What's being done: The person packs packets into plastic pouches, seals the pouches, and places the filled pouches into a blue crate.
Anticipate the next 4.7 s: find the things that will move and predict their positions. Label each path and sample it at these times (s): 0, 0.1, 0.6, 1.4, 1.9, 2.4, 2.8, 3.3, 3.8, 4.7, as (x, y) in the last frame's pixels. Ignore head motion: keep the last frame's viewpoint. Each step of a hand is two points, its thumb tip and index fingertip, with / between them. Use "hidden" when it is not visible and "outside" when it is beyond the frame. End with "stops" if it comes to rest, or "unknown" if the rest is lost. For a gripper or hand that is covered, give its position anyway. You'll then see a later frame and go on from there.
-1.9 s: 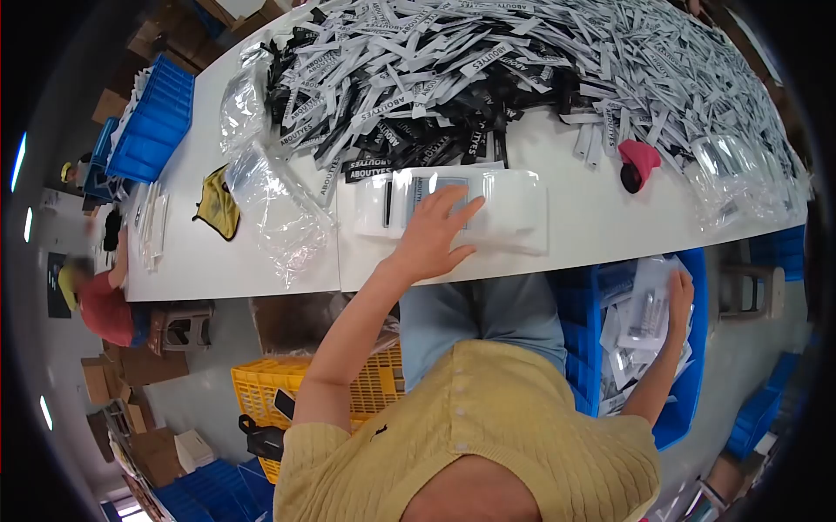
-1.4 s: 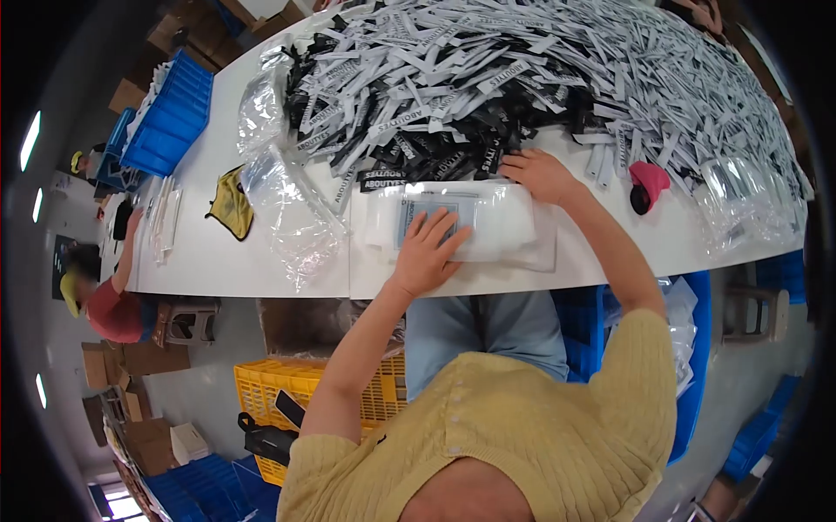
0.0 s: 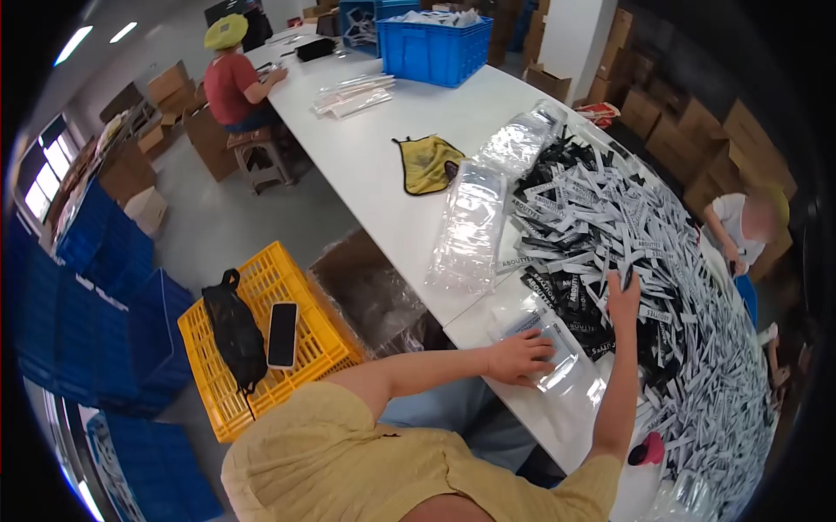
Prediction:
clear printed plastic pouch: (555, 355) (555, 355) (563, 360) (574, 322) (581, 315) (565, 279) (551, 272) (538, 295) (540, 296) (543, 318)
bunch of black and white packets: (626, 277) (620, 298) (526, 390) (584, 373) (567, 356) (586, 352) (540, 347) (542, 327) (538, 310) (540, 310)
left hand: (530, 385)/(553, 368) (532, 384)/(551, 369) (548, 332)/(548, 331) (569, 374)/(575, 355) (550, 342)/(567, 335) (552, 329)/(586, 320) (540, 323)/(572, 306) (540, 352)/(572, 338) (538, 359)/(574, 344) (532, 292)/(535, 289)
right hand: (612, 274)/(615, 275) (607, 297)/(603, 302) (516, 381)/(522, 388) (573, 363)/(581, 370) (566, 361)/(573, 357) (568, 346)/(580, 345) (543, 347)/(550, 344) (544, 345)/(539, 348) (546, 346)/(544, 342) (546, 359)/(543, 353)

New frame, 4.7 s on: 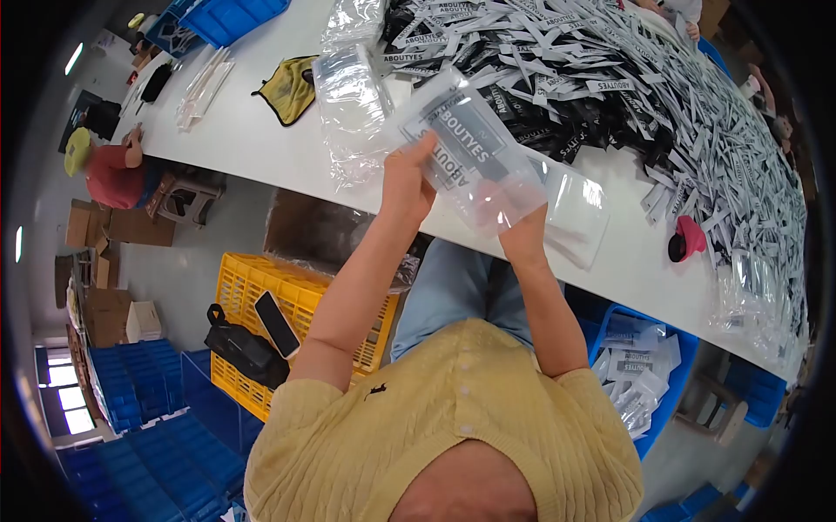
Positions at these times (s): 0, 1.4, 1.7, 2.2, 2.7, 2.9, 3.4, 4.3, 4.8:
clear printed plastic pouch: (468, 150) (429, 252) (434, 247) (448, 258) (638, 335) (626, 370) hidden hidden hidden
bunch of black and white packets: (460, 144) (425, 255) (429, 251) (447, 262) (635, 335) (626, 370) hidden hidden hidden
bunch of black and white packets: hidden hidden hidden hidden hidden hidden hidden (459, 106) (485, 58)
left hand: (428, 132)/(434, 126) (462, 210)/(459, 214) (453, 201)/(450, 210) (456, 219)/(439, 217) (455, 213)/(458, 191) (452, 218)/(455, 188) (448, 213)/(455, 183) (443, 211)/(450, 188) (559, 334)/(591, 285)
right hand: (488, 195)/(482, 190) (472, 218)/(477, 228) (472, 217)/(473, 221) (476, 227)/(483, 231) (660, 356)/(659, 351) (638, 397)/(647, 400) (578, 154)/(579, 138) (460, 113)/(464, 107) (478, 67)/(488, 65)

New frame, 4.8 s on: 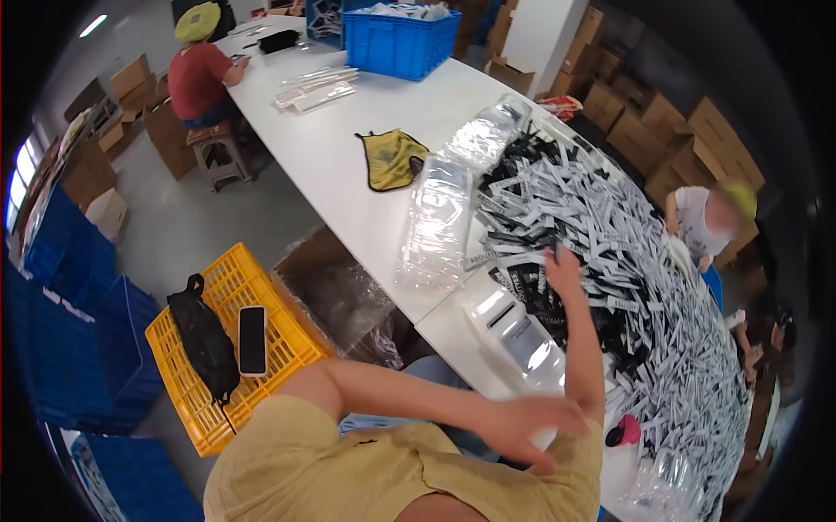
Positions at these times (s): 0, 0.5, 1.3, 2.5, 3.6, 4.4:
clear printed plastic pouch: (533, 352) (533, 352) (541, 362) (551, 327) (544, 271) (533, 274)
bunch of black and white packets: (555, 248) (642, 320) (595, 402) (566, 361) (567, 337) (530, 328)
left hand: (542, 457)/(575, 431) outside (516, 380)/(530, 371) (553, 364)/(568, 345) (535, 320)/(572, 300) (524, 325)/(554, 301)
right hand: (547, 253)/(553, 254) (638, 312)/(630, 325) (593, 393)/(583, 400) (553, 358)/(560, 360) (551, 334)/(559, 332) (528, 327)/(517, 330)

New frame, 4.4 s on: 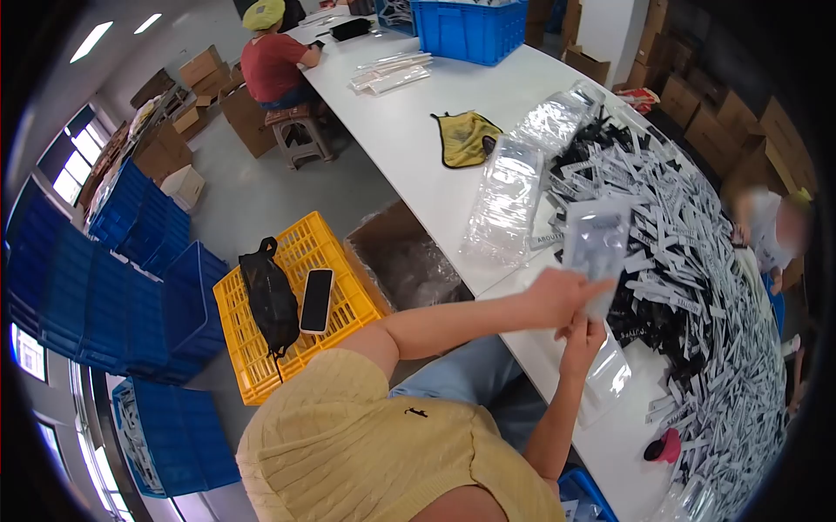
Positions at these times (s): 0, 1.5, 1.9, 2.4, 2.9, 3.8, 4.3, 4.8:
clear printed plastic pouch: (594, 254) (573, 263) (537, 265) (464, 384) (452, 403) (445, 400) (463, 399) (467, 398)
bunch of black and white packets: (585, 309) (569, 260) (531, 256) (454, 384) (444, 404) (439, 401) (462, 402) (465, 401)
left hand: (579, 305)/(610, 281) (564, 293)/(572, 268) (526, 268)/(529, 248) (472, 371)/(497, 357) (476, 406)/(492, 396) (487, 385)/(478, 390) (491, 373)/(484, 367) (497, 366)/(494, 360)
right hand: (583, 308)/(572, 310) (562, 312)/(573, 303) (545, 306)/(548, 300) (478, 386)/(487, 383) (481, 411)/(480, 402) (485, 389)/(481, 390) (504, 385)/(503, 384) (513, 384)/(512, 381)

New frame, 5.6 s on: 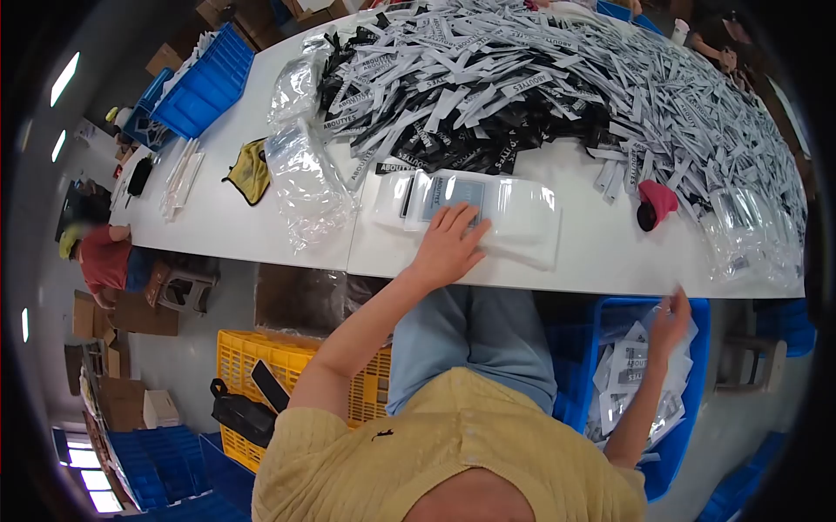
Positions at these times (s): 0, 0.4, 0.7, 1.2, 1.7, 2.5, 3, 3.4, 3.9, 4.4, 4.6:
clear printed plastic pouch: (481, 205) (481, 205) (481, 205) (481, 205) (481, 205) (477, 202) (411, 233) (448, 168) (416, 204) (408, 196) (403, 197)
bunch of black and white packets: hidden hidden (425, 113) (359, 135) (390, 122) (463, 268) (494, 227) (570, 184) (463, 256) (447, 250) (447, 251)
left hand: (479, 252)/(489, 222) (474, 247)/(484, 223) (471, 243)/(480, 221) (466, 243)/(477, 221) (470, 247)/(478, 221) (447, 189)/(453, 170) (429, 258)/(452, 230) (383, 242)/(387, 203) (435, 257)/(444, 247) (423, 252)/(426, 241) (419, 250)/(417, 234)
right hand: (665, 300)/(676, 289) (445, 159)/(439, 156) (417, 120)/(424, 123) (368, 135)/(367, 133) (368, 110)/(367, 114) (444, 272)/(458, 267) (473, 223)/(476, 228) (539, 180)/(536, 182) (429, 256)/(447, 250) (425, 244)/(444, 245) (427, 246)/(443, 246)

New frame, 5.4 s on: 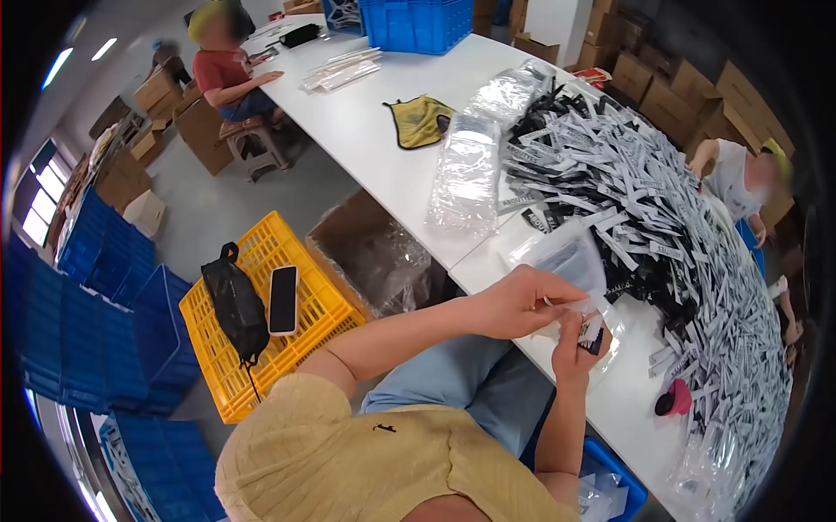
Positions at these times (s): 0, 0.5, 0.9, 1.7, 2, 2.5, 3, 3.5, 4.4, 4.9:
clear printed plastic pouch: (568, 270) (583, 292) (564, 223) (548, 237) (552, 249) (541, 316) (517, 321) (511, 331) (512, 345) (546, 418)
bunch of black and white packets: (590, 334) (565, 322) (578, 313) (549, 262) (556, 267) (535, 315) (509, 321) (502, 333) (510, 348) (541, 419)
left hand: (561, 317)/(586, 299) (556, 285)/(574, 273) (545, 271)/(584, 255) (547, 306)/(576, 273) (547, 319)/(578, 287) (544, 301)/(589, 289) (521, 322)/(539, 313) (546, 317)/(544, 314) (522, 311)/(525, 309) (548, 348)/(564, 334)
right hand: (570, 312)/(570, 314) (555, 310)/(566, 316) (565, 301)/(574, 302) (555, 297)/(548, 289) (551, 299)/(555, 292) (543, 322)/(544, 309) (552, 329)/(547, 311) (560, 322)/(550, 314) (539, 337)/(541, 338) (597, 412)/(594, 419)

